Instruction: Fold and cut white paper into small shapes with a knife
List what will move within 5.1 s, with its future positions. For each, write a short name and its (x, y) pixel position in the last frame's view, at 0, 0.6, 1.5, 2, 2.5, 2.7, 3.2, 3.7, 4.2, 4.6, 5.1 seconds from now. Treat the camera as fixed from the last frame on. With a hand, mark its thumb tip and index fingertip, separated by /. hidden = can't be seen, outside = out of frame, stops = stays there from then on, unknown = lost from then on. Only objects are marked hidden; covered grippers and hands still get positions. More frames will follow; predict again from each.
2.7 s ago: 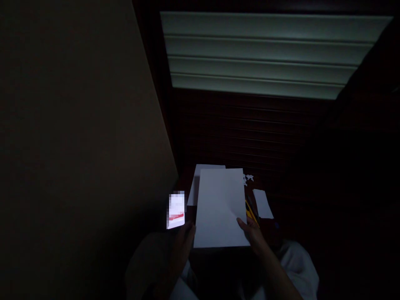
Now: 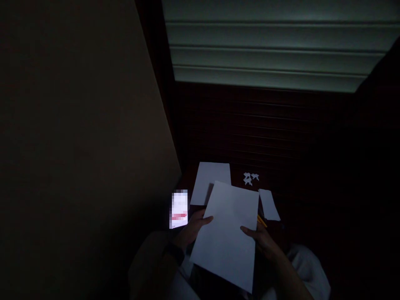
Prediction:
white paper sheet: (229, 232) (229, 227) (232, 237) (229, 238) (229, 226) (227, 227) (230, 231) (240, 230) (244, 245) stops
left hand: (213, 217)/(217, 212) (212, 216)/(217, 214) (216, 224)/(218, 223) unknown
right hand: (246, 228)/(243, 218) (247, 225)/(242, 219) (251, 237)/(245, 230) (253, 237)/(252, 232) (253, 237)/(249, 233) (252, 246)/(248, 234) (249, 223)/(246, 203) (249, 213)/(256, 197) (259, 211)/(267, 192) (260, 206)/(258, 202) (260, 208)/(257, 203)

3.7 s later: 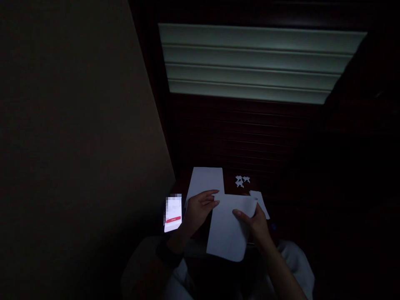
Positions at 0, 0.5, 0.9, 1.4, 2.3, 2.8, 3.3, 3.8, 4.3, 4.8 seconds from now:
white paper sheet: (230, 227) (233, 239) (232, 238) (233, 240) (234, 246) stops
left hand: (218, 202)/(217, 192) (220, 199)/(219, 192) (222, 202)/(221, 194) (222, 203)/(222, 195) (225, 206)/(225, 196) stops
right hand: (238, 211)/(245, 197) (246, 207)/(254, 190) (247, 202)/(246, 200) (247, 204)/(245, 201) (250, 206)/(249, 204) stops

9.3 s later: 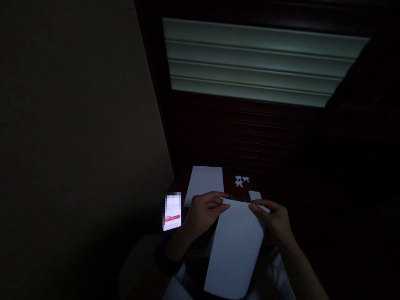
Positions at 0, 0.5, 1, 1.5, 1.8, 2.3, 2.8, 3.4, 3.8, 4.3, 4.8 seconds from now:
white paper sheet: (234, 247) (235, 247) (235, 247) (236, 249) (236, 250) (235, 251) (232, 252) (232, 253) stops
left hand: (229, 206)/(228, 197) (228, 205)/(228, 198) (228, 206)/(228, 197) (228, 205)/(228, 201) (227, 205)/(228, 202) (225, 204)/(227, 204) (222, 204)/(224, 203) (220, 205)/(221, 204) stops

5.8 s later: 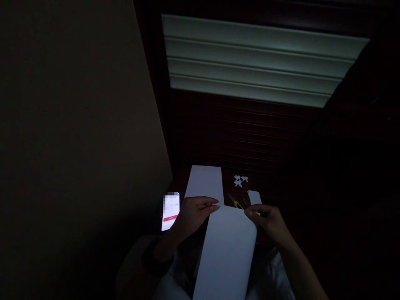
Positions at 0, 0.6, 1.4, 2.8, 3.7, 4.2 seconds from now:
white paper sheet: (226, 253) (226, 253) (226, 250) (224, 245) (225, 239) (226, 237)

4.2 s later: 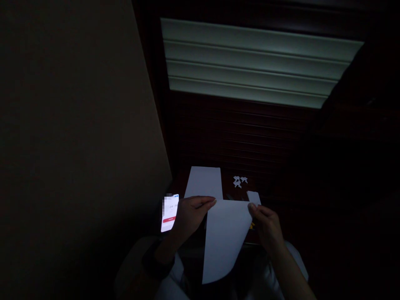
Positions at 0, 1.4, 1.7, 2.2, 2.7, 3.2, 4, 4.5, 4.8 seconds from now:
white paper sheet: (226, 238) (228, 249) (226, 246) (225, 243) (225, 237) (226, 239) (227, 243) (229, 243) (231, 240)
left hand: (213, 201)/(214, 199) (213, 203)/(214, 202) (212, 201)/(212, 200) (211, 200)/(211, 198) (211, 199)/(211, 197) (211, 199)/(212, 196) (209, 198)/(209, 195) (209, 197)/(208, 195) (210, 198)/(209, 192)

